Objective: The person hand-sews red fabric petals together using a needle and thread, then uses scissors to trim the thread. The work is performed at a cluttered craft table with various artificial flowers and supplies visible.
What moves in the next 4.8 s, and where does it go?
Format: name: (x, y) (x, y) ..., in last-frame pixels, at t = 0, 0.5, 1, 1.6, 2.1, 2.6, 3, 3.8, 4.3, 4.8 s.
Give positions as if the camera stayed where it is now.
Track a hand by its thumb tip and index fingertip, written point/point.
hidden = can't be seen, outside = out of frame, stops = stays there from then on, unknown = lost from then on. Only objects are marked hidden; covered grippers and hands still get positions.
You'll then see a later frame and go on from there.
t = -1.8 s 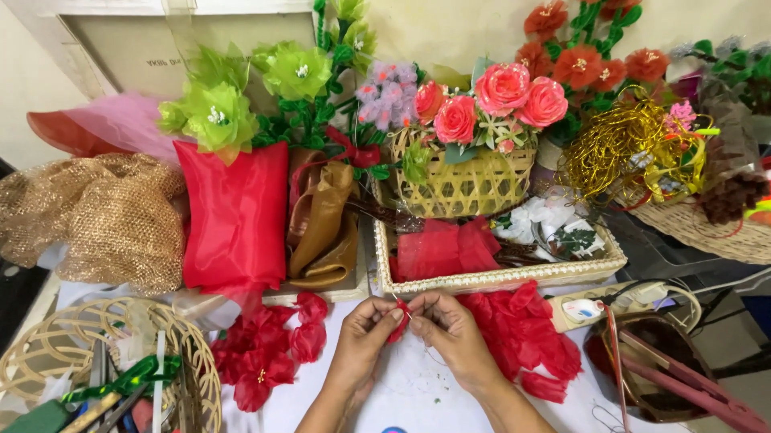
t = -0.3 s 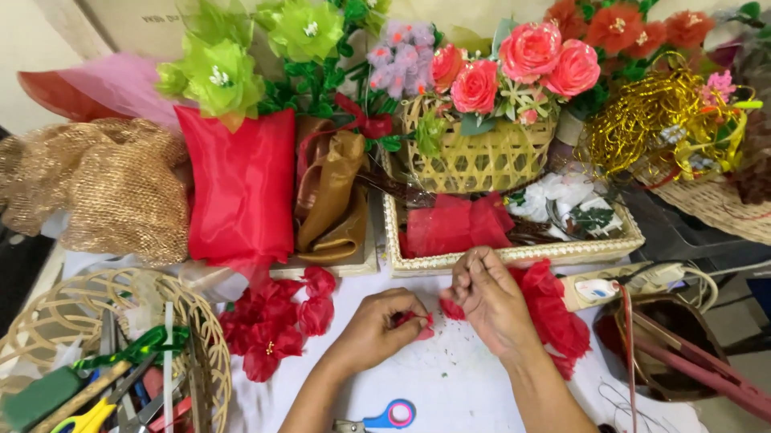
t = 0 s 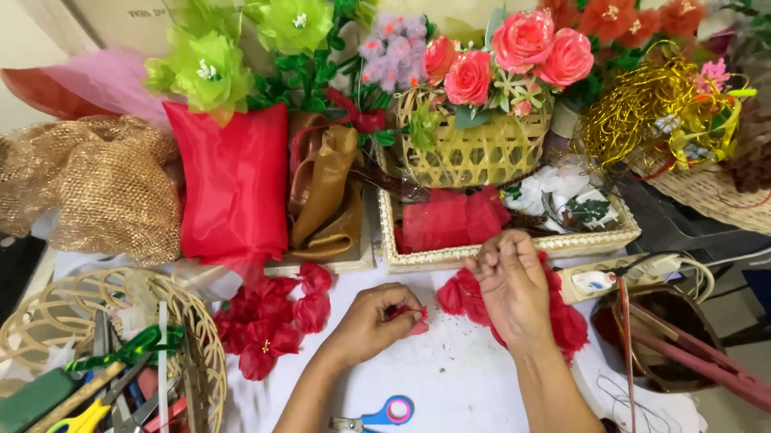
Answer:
red fabric petal piece: (413, 320) (407, 318) (406, 307) (405, 303) (405, 308) (408, 312) (408, 310) (411, 319) (413, 330) (404, 316)
sewing needle with thread: (500, 244) (529, 241) (529, 242) (514, 246) (479, 264) (426, 289) (424, 295) (420, 295) (417, 300) (433, 285)
left hand: (414, 317)/(415, 321) (407, 314)/(412, 319) (410, 312)/(418, 298) (408, 301)/(415, 294) (404, 306)/(417, 298) (411, 306)/(419, 297) (409, 306)/(419, 297) (418, 303)/(420, 302) (424, 314)/(420, 317) (411, 297)/(410, 298)
right hand: (502, 245)/(501, 250) (533, 239)/(530, 245) (534, 242)/(531, 243) (516, 249)/(521, 245) (486, 268)/(474, 266) (429, 296)/(421, 276) (427, 297)/(427, 292) (429, 290)/(427, 287) (424, 293)/(420, 292) (439, 284)/(430, 250)

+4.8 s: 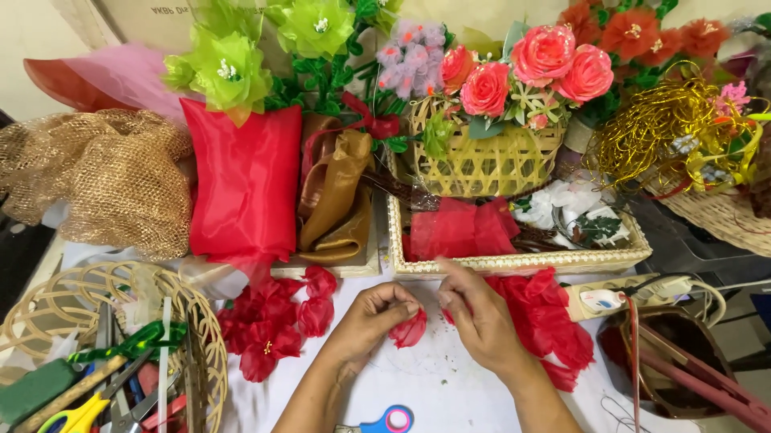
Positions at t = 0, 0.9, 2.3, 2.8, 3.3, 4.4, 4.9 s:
red fabric petal piece: (408, 326) (407, 320) (409, 317) (417, 326) (413, 342) (417, 357) (427, 367)
sewing needle with thread: (440, 296) (427, 296) (420, 295) (419, 305) (481, 275) (507, 273) (469, 280)
left hand: (416, 306)/(415, 308) (410, 301)/(412, 303) (412, 297)/(411, 301) (419, 310)/(420, 310) (423, 321)/(422, 327) (426, 347)/(437, 348) (442, 349)/(449, 347)
right hand: (446, 296)/(439, 261) (447, 297)/(434, 288) (433, 302)/(425, 292) (426, 305)/(423, 303) (484, 274)/(484, 275) (508, 272)/(506, 273) (473, 279)/(468, 273)

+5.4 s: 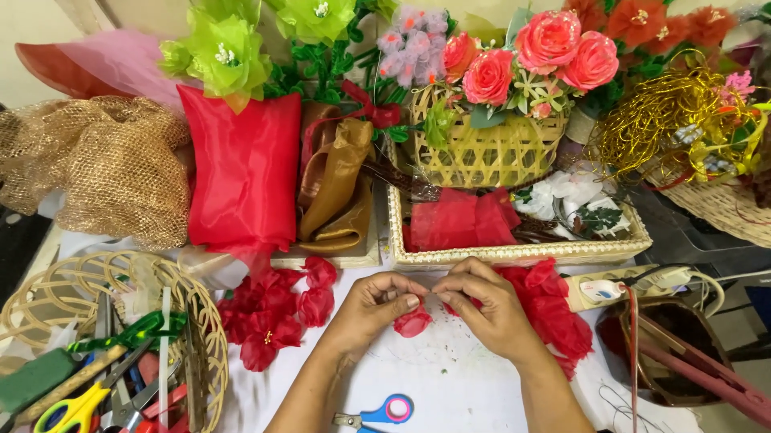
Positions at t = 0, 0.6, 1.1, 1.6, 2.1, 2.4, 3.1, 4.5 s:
red fabric petal piece: (412, 320) (409, 318) (411, 314) (410, 309) (415, 308) (416, 314) (404, 302) (408, 304)
right hand: (443, 293)/(434, 292) (444, 297)/(430, 292) (431, 299)/(428, 294) (425, 301)/(425, 287) (429, 292)/(426, 291) (445, 279)/(441, 286) (450, 289)/(449, 288) (434, 293)/(427, 281)

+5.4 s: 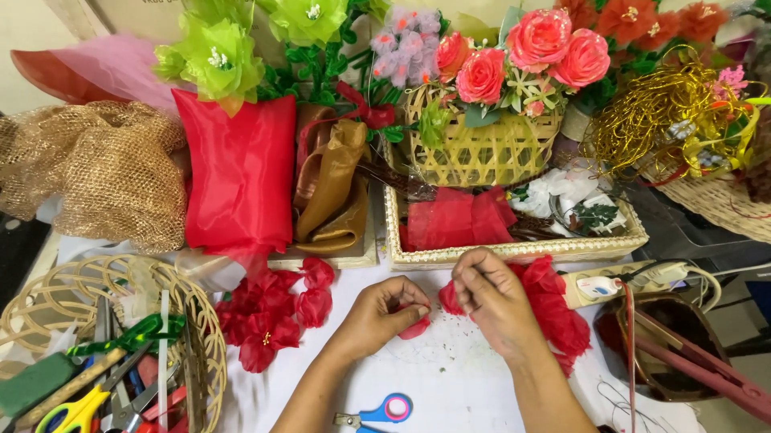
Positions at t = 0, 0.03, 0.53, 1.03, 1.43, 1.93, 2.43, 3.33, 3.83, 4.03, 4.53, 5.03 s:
red fabric petal piece: (413, 325) (413, 324) (411, 329) (394, 326) (385, 324) (385, 323) (386, 319) (387, 319) (386, 325) (387, 326) (386, 323) (387, 319)
blue and pink scissors: (376, 417) (376, 417) (376, 417) (376, 417) (376, 417) (376, 417) (373, 421) (449, 352) (426, 331) (423, 329) (425, 334) (442, 345)
sewing needle with thread: (459, 274) (463, 272) (505, 253) (437, 283) (421, 306) (417, 304) (424, 297) stops
left hand: (425, 312)/(425, 304) (426, 312)/(425, 303) (419, 317)/(431, 310) (409, 310)/(416, 302) (393, 309)/(404, 309) (392, 307)/(402, 308) (395, 301)/(405, 298) (403, 302)/(405, 279) (405, 311)/(406, 276) (404, 310)/(403, 275) (403, 309)/(401, 275) (398, 298)/(406, 292)
right hand: (461, 276)/(460, 274) (465, 274)/(464, 272) (506, 254)/(507, 254) (446, 282)/(440, 275) (431, 298)/(428, 295) (433, 300)/(428, 304) outside/(386, 401) (457, 373)/(446, 344) (435, 345)/(423, 334) (431, 343)/(420, 331) (431, 348)/(423, 335) (455, 371)/(448, 335)

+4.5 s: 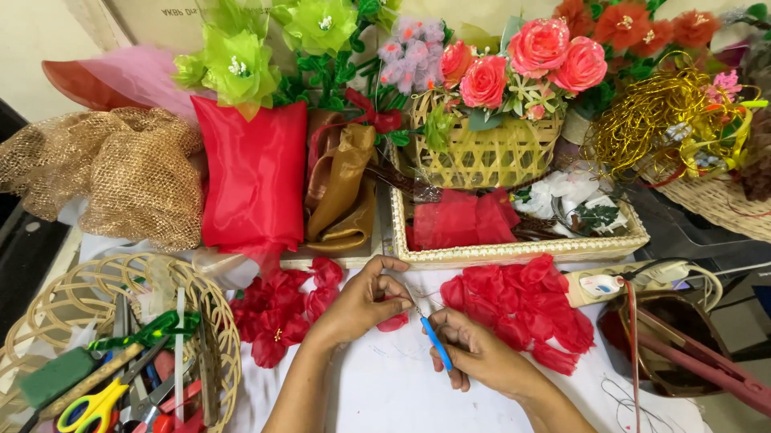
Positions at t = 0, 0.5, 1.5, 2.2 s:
red fabric petal piece: (393, 320) (393, 316) (411, 289) (416, 292)
blue and pink scissors: (430, 331) (447, 342) (412, 346) (412, 346)
left hand: (409, 306)/(407, 274) (404, 296)/(411, 290) (408, 282)/(406, 259) (417, 289)/(419, 267)
right hand: (436, 345)/(428, 332) (459, 368)/(453, 333) (416, 290)/(415, 284) (427, 293)/(428, 295)

